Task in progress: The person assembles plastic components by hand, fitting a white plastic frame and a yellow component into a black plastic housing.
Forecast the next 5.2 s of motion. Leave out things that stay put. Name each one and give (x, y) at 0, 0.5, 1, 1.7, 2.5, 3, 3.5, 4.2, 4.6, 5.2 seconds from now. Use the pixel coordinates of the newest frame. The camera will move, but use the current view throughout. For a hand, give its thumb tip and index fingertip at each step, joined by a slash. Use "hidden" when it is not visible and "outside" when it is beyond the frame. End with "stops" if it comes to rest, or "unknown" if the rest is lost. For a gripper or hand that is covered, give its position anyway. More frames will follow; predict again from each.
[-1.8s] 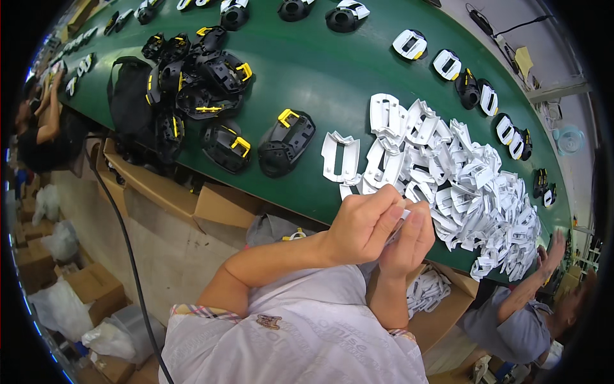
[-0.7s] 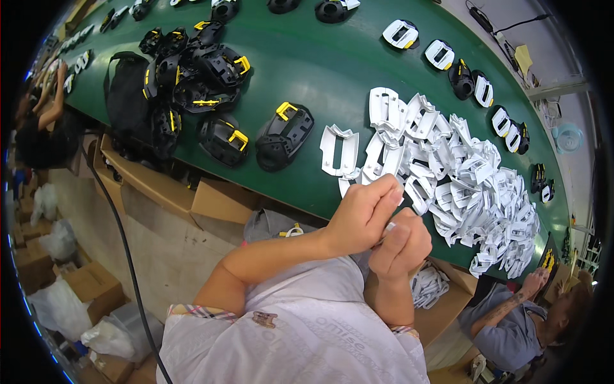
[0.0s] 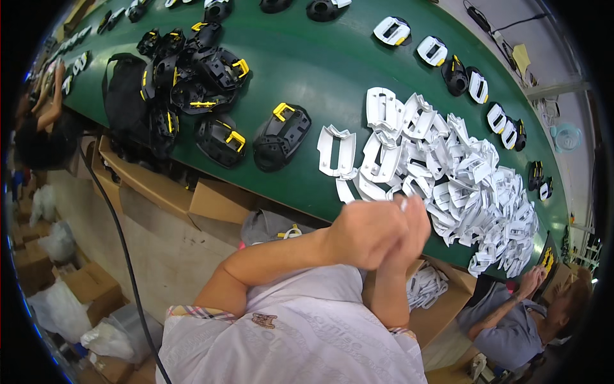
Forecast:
white slotted plastic frame: (402, 206) (400, 217) (404, 192) (383, 191) (414, 190) (399, 189) (392, 202) (380, 103) outside outside
black housing with yellow clip: (282, 136) (287, 127) (348, 172) (370, 189) (386, 183) (394, 202) (395, 214) (371, 107) (304, 9) (304, 9)
left hand: (401, 227)/(400, 224) (310, 135)/(282, 104) (345, 155)/(346, 136) (381, 198)/(371, 177) (377, 169)/(376, 162) (385, 186)/(379, 186) (385, 213)/(379, 196) (359, 81)/(373, 66) (329, 59)/(334, 46) (385, 109)/(379, 97)
right hand: (421, 213)/(403, 228) (435, 208)/(418, 208) (427, 199)/(423, 182) (389, 198)/(396, 183) (419, 218)/(428, 179) (398, 215)/(400, 184) (390, 218)/(398, 191) (379, 213)/(386, 188) (391, 211)/(398, 195) (396, 202)/(401, 185)

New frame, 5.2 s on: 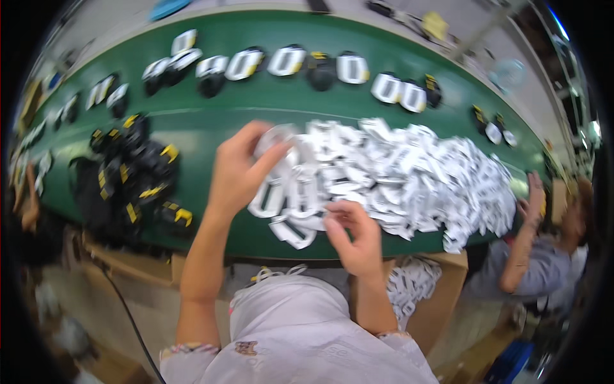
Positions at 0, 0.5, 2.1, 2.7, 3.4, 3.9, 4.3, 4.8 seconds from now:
white slotted plastic frame: (282, 146) (298, 238) (343, 239) (352, 241) (348, 236) (348, 235) (347, 233) (357, 241)
left hand: (288, 150)/(282, 140) (299, 239)/(314, 209) (335, 223)/(336, 231) (342, 228)/(344, 232) (339, 225)/(340, 228) (340, 224)/(342, 228) (341, 224)/(340, 231) (350, 230)/(351, 233)
right hand: (331, 225)/(332, 208) (309, 228)/(287, 214) (363, 220)/(353, 237) (369, 230)/(357, 242) (364, 223)/(351, 238) (364, 221)/(352, 238) (360, 222)/(352, 236) (372, 231)/(359, 245)

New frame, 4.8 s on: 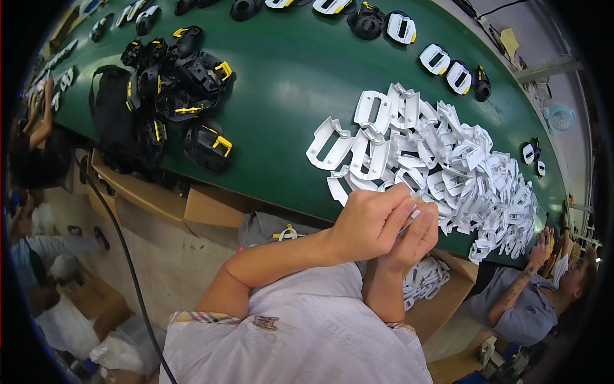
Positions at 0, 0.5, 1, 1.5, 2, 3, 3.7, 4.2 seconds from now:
white slotted plastic frame: (411, 217) (412, 214) (411, 209) (412, 212) (392, 208) (398, 196) (401, 193) (395, 195)
left hand: (411, 203)/(408, 207) (410, 209)/(407, 212) (406, 197)/(402, 202) (409, 203)/(405, 206) (395, 205)/(388, 211) (404, 180)/(398, 187) (402, 186)/(396, 192) (397, 183)/(391, 191)
right hand: (432, 210)/(410, 222) (430, 209)/(409, 220) (428, 207)/(406, 215) (432, 208)/(409, 216) (410, 193)/(392, 206) (416, 184)/(403, 197) (420, 182)/(404, 194) (400, 204)/(394, 212)

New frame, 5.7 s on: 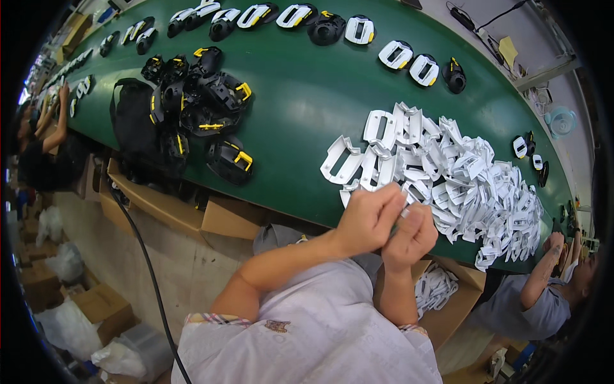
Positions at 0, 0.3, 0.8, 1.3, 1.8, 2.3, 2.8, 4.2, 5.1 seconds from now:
white slotted plastic frame: (405, 207) (407, 215) (410, 209) (420, 216) (408, 208) (387, 200) (395, 197) (430, 199) (421, 190)
black housing with yellow clip: (326, 28) (326, 28) (326, 28) (326, 28) (326, 28) (290, 21) (287, 10) (381, 98) (411, 184)
left hand: (402, 197)/(395, 209) (402, 203)/(399, 212) (410, 200)/(407, 206) (417, 205)/(413, 210) (403, 199)/(398, 205) (283, 18)/(265, 6) (300, 16)/(282, 3) (392, 75)/(381, 80) (419, 193)/(411, 176)
right hand: (413, 207)/(402, 219) (428, 207)/(408, 221) (417, 208)/(410, 219) (436, 210)/(417, 222) (424, 201)/(403, 210) (389, 194)/(382, 200) (396, 192)/(389, 198) (444, 206)/(447, 189) (432, 192)/(432, 178)

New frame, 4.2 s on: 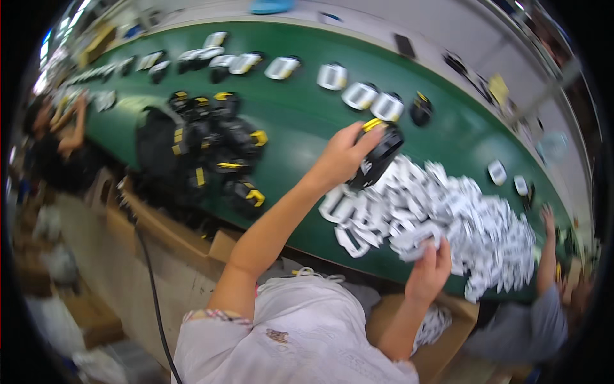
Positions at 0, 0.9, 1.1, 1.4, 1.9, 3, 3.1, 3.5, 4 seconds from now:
white slotted plastic frame: (418, 241) (408, 233) (414, 240) (395, 233) (390, 238) hidden hidden hidden hidden
black housing with yellow clip: (377, 154) (401, 217) (409, 226) (429, 225) (438, 240) (399, 222) (405, 223) (391, 213) (383, 224)
left hand: (386, 135)/(378, 137) (406, 235)/(400, 221) (409, 242)/(406, 226) (390, 232)/(392, 221) (374, 208)/(381, 217) (373, 218)/(374, 210) (400, 228)/(398, 217) (397, 204)/(390, 211) (394, 209)/(379, 210)
right hand: (431, 247)/(435, 232) (418, 234)/(419, 222) (423, 241)/(423, 231) (393, 247)/(402, 231) (385, 264)/(382, 258) (388, 233)/(394, 224) (411, 235)/(415, 222) (393, 207)/(393, 193) (404, 216)/(406, 206)

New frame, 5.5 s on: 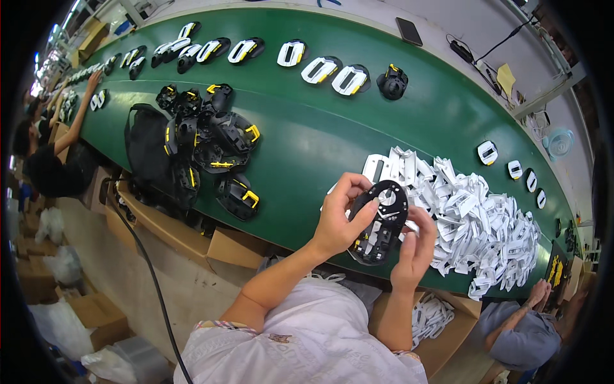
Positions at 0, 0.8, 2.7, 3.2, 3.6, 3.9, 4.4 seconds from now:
white slotted plastic frame: (401, 219) (428, 102) (432, 91) stops
black housing with yellow clip: (378, 222) (429, 111) (429, 101) stops
white slotted plastic frame: hidden (345, 204) (374, 175) stops
left hand: (375, 204)/(371, 188) (338, 198)/(338, 197) (373, 161)/(372, 168) (373, 160)/(366, 175) stops
right hand: (408, 235)/(411, 215) (435, 102)/(437, 109) (386, 163)/(388, 158) (375, 168)/(371, 176) (377, 167)/(371, 172) stops

